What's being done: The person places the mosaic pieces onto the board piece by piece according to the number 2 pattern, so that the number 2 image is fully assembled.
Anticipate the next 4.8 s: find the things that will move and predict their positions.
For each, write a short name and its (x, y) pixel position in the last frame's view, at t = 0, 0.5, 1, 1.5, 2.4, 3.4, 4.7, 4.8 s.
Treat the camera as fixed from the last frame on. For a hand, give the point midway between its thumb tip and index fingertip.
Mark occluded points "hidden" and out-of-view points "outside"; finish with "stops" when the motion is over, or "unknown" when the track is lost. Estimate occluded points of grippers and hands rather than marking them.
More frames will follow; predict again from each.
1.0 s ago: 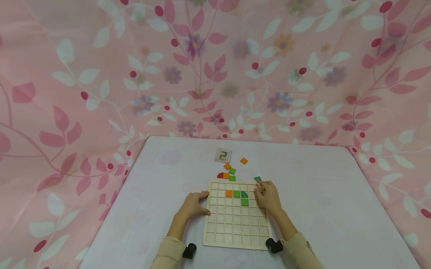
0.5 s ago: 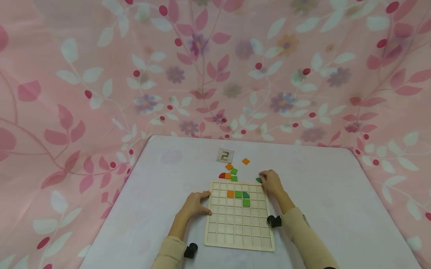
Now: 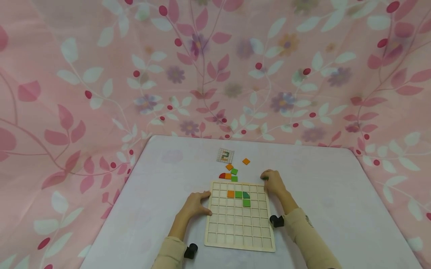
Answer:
dark green quarter-circle tile: (265, 178) (267, 177) (268, 177) (267, 177) (248, 204) (247, 210) stops
right hand: (264, 181) (265, 178) (266, 179) (266, 180) (244, 206) (245, 210) (243, 215) (244, 215)

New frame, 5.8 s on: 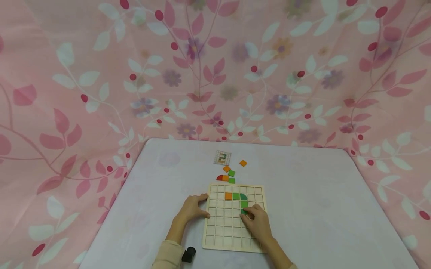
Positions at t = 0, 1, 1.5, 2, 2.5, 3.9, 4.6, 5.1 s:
light green square tile: (232, 181) (232, 181) (232, 181) (231, 177) (235, 175) (239, 175) (236, 204) (237, 212)
right hand: (241, 215) (238, 195) (230, 174) (227, 177) (233, 174) (238, 177) (236, 206) (234, 213)

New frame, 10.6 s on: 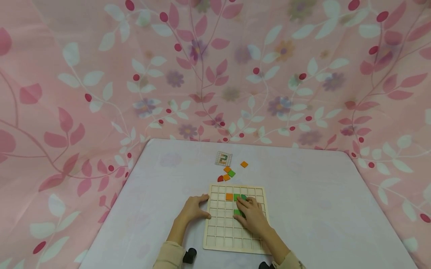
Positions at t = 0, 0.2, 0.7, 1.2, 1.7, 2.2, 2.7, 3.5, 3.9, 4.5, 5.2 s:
right hand: (233, 210) (233, 212) (235, 215) (240, 216) (246, 216) (248, 199) (225, 176) (219, 179) (224, 180) (223, 178) (220, 177)

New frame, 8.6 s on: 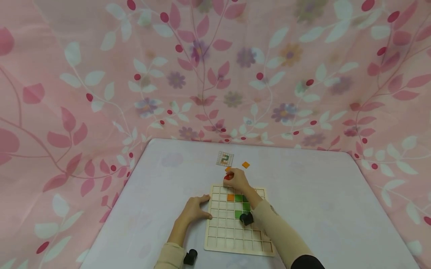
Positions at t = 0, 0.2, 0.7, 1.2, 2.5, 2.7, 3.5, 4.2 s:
red quarter-circle tile: (229, 177) (232, 183) (235, 204) (234, 216) (231, 216) stops
right hand: (224, 179) (227, 185) (232, 206) (231, 219) stops

